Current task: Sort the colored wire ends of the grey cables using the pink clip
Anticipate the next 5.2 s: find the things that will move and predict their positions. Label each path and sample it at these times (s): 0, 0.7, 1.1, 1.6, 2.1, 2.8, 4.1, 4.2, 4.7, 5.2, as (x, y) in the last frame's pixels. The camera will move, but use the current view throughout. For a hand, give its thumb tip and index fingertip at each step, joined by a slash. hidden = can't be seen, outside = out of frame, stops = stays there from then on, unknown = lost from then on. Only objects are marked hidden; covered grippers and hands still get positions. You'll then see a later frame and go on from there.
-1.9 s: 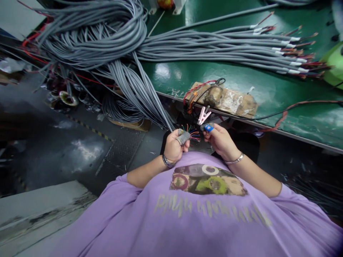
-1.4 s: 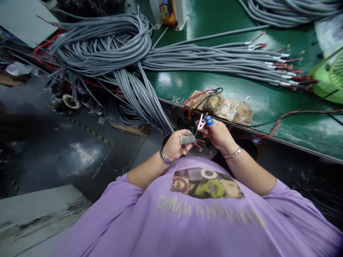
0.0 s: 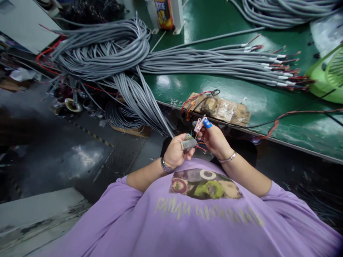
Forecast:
grey cable with colored wire ends: (176, 140) (175, 140) (175, 140) (175, 139) (174, 141) (176, 139) (172, 144) (173, 145) (173, 149) (174, 144)
left hand: (197, 140)/(191, 143) (196, 140)/(190, 143) (194, 139)/(189, 142) (195, 137)/(189, 140) (193, 140)/(188, 143) (193, 134)/(190, 138) (193, 143)/(189, 147) (194, 143)/(190, 148) (203, 150)/(196, 155) (198, 141)/(195, 146)
right hand: (205, 118)/(198, 125) (212, 113)/(200, 126) (204, 118)/(199, 125) (209, 111)/(198, 123) (213, 114)/(200, 126) (206, 113)/(198, 122) (205, 132)/(199, 138) (202, 137)/(199, 140) (192, 143)/(196, 145) (196, 142)/(199, 142)

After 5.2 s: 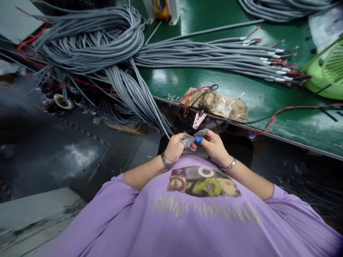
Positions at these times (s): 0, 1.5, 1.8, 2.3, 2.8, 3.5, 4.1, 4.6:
left hand: (196, 138)/(193, 142) (186, 135)/(185, 141) (187, 138)/(184, 143) (186, 136)/(182, 142) (192, 141)/(189, 146) (197, 133)/(192, 137) (198, 135)/(193, 139) (195, 133)/(191, 138)
right hand: (195, 138)/(198, 138) (186, 133)/(190, 136) (188, 135)/(189, 136) (198, 126)/(190, 134) (185, 133)/(189, 136) (208, 107)/(195, 119) (210, 107)/(196, 119) (207, 111)/(198, 121)

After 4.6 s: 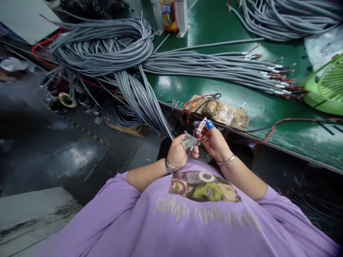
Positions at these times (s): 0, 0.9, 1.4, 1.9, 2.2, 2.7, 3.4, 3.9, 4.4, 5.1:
grey cable with colored wire ends: (175, 142) (174, 144) (173, 140) (174, 142) (171, 145) (173, 149) (174, 146) (171, 147) (171, 144) (173, 150)
left hand: (198, 139)/(194, 143) (197, 143)/(192, 146) (194, 137)/(190, 139) (196, 138)/(192, 142) (194, 144)/(190, 149) (200, 148)/(194, 152) (198, 151)/(194, 154) (196, 145)/(192, 149) (193, 141)/(191, 146) (201, 151)/(195, 153)
right hand: (210, 118)/(200, 127) (213, 114)/(200, 125) (206, 118)/(199, 126) (210, 117)/(199, 126) (204, 134)/(200, 141) (197, 140)/(197, 143) (194, 143)/(192, 141) (195, 142)/(196, 142) (195, 139)/(197, 141) (191, 142)/(194, 143)

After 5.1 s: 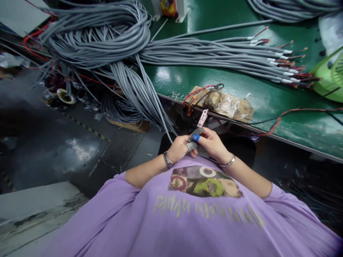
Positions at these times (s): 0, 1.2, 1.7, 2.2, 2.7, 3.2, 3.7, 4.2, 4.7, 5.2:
grey cable with colored wire ends: (173, 144) (170, 138) (171, 138) (173, 135) (176, 133) (176, 135) (173, 135) stops
left hand: (202, 145)/(196, 147) (191, 133)/(187, 138) (192, 133)/(189, 138) (193, 136)/(190, 140) (197, 134)/(195, 137) (197, 134)/(195, 138) (197, 134)/(193, 138) (198, 133)/(194, 138) (193, 133)/(189, 137) (196, 131)/(193, 135)
right hand: (192, 136)/(195, 137) (195, 135)/(197, 136) (194, 133)/(198, 136) (211, 114)/(202, 124) (213, 109)/(198, 120) (214, 107)/(199, 118) (210, 113)/(202, 122) (210, 108)/(201, 116) stops

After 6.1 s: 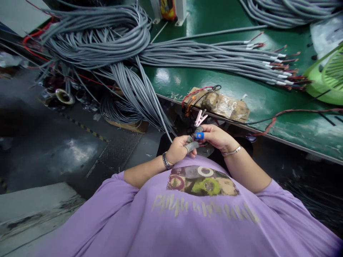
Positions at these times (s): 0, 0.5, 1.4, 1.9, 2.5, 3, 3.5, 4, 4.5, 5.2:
grey cable with colored wire ends: (173, 143) (171, 140) (173, 136) (174, 136) (174, 137) (172, 137) (172, 137) (171, 137) (168, 127) (175, 136)
left hand: (202, 145)/(195, 148) (195, 133)/(190, 139) (196, 132)/(193, 135) (194, 130)/(193, 135) (195, 130)/(192, 135) (193, 133)/(189, 137) (194, 129)/(190, 134) (191, 132)/(188, 137) (164, 123)/(166, 126) (189, 86)/(189, 79)
right hand: (196, 137)/(198, 138) (201, 135)/(199, 135) (209, 112)/(198, 122) (207, 106)/(199, 116) (206, 107)/(199, 115) (213, 108)/(197, 118) (206, 110)/(197, 116) (213, 111)/(201, 120) (223, 127)/(220, 129) (248, 89)/(242, 90)

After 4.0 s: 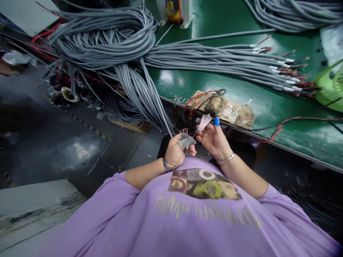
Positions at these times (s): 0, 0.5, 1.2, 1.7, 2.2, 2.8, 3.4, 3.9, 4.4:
grey cable with colored wire ends: (173, 139) (170, 129) (176, 139) stops
bunch of grey cables: hidden hidden hidden (269, 30) (269, 30) (260, 58) (296, 50) hidden hidden
left hand: (194, 137)/(191, 142) (166, 127)/(168, 129) (193, 91)/(193, 83) (205, 75)/(198, 66) (217, 86)/(220, 70) (219, 88)/(217, 79) (225, 86)/(228, 76) (232, 54)/(235, 43) (184, 142)/(180, 135)
right hand: (217, 116)/(204, 125) (226, 133)/(224, 134) (254, 95)/(247, 96) (257, 92)/(248, 94) (257, 92)/(247, 94) (258, 92)/(249, 94) (257, 91)/(250, 94) (254, 96)/(250, 98) (255, 97)/(256, 101)

